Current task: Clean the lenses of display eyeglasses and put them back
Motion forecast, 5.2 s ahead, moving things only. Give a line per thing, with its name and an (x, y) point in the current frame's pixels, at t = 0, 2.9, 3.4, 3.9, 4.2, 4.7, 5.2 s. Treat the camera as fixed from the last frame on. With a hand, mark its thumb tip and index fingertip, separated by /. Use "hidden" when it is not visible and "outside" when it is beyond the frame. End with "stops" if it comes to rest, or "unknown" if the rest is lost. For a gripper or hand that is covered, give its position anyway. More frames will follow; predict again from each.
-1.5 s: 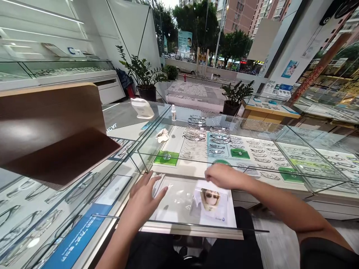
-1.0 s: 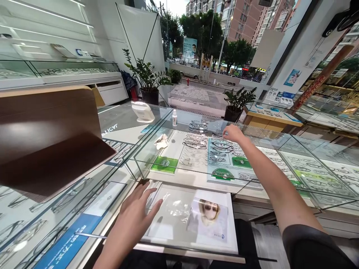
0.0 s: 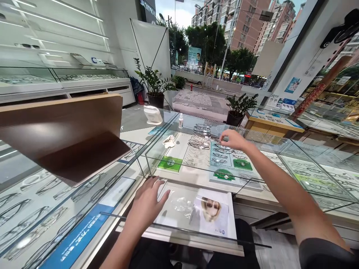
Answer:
thin-rimmed eyeglasses: (216, 140) (200, 151) (198, 150) (197, 150) hidden hidden hidden
left hand: (167, 189)/(165, 184) (170, 187)/(167, 182) (168, 188)/(165, 185) (166, 188)/(164, 183) (160, 189)/(163, 189) (162, 185)/(155, 197) (162, 185)/(155, 197)
right hand: (221, 143)/(221, 144) (190, 153)/(190, 151) unknown

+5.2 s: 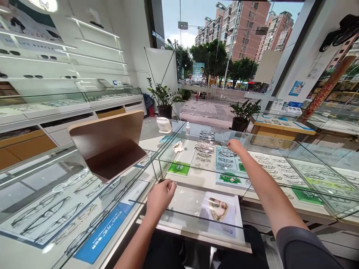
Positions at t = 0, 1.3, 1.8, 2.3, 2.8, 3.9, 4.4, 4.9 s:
dark thin-framed eyeglasses: (225, 146) (201, 169) (202, 164) (202, 166) (200, 169) stops
dark narrow-framed eyeglasses: (226, 154) (226, 154) (226, 154) (226, 154) (226, 154) (227, 155) (226, 160) (205, 193)
right hand: (227, 147)/(228, 147) (205, 170)/(204, 171) (204, 165)/(204, 165) (204, 166)/(204, 167) (202, 170)/(203, 172) (233, 154)/(232, 157) (228, 161)/(225, 160) (209, 198)/(208, 196)

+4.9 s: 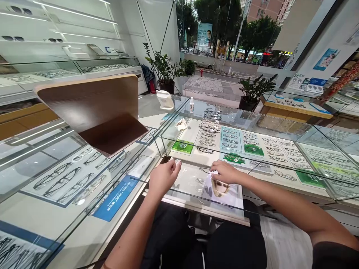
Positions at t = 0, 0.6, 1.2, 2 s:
dark narrow-framed eyeglasses: (208, 171) (200, 156) (203, 156) (203, 156)
left hand: (180, 164)/(171, 173) (182, 163)/(172, 173) (186, 160)/(177, 167) (209, 130)/(208, 128)
right hand: (212, 176)/(210, 174) (204, 162)/(203, 160) (214, 166)/(211, 171) (251, 148)/(249, 145)

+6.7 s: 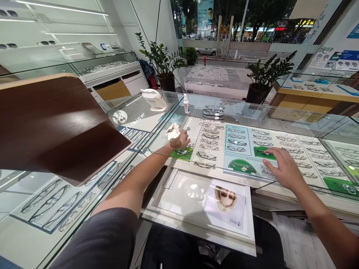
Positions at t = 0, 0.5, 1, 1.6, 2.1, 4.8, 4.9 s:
black-framed eyeglasses: (213, 117) (213, 117) (213, 117) (215, 116) (215, 117) hidden (189, 137)

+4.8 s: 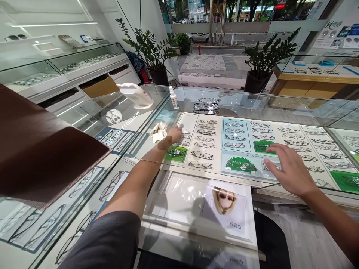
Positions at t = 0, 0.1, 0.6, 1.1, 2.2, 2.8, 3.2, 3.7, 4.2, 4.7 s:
black-framed eyeglasses: (206, 111) (206, 111) (206, 111) (206, 111) (206, 111) (206, 111) (200, 109) (199, 109) (184, 116) (156, 215)
right hand: (266, 160)/(266, 152) (266, 160)/(266, 152) (266, 160)/(266, 152) (267, 160)/(267, 153) (267, 157)/(267, 151) (216, 114)/(217, 115) (204, 114)/(205, 112) (203, 112)/(206, 113) (195, 119)/(196, 121) (186, 200)/(185, 202)

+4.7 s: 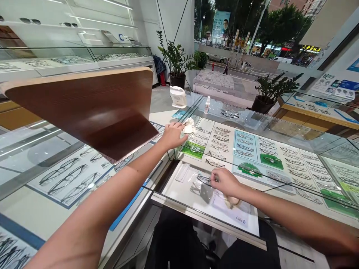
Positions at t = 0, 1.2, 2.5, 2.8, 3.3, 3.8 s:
black-framed eyeglasses: (205, 180) (204, 124) (200, 120) stops
right hand: (214, 182)/(213, 183) (206, 127)/(205, 128) (197, 142)/(199, 143) (197, 143)/(199, 145) (200, 136)/(200, 138) (200, 137)/(201, 138)

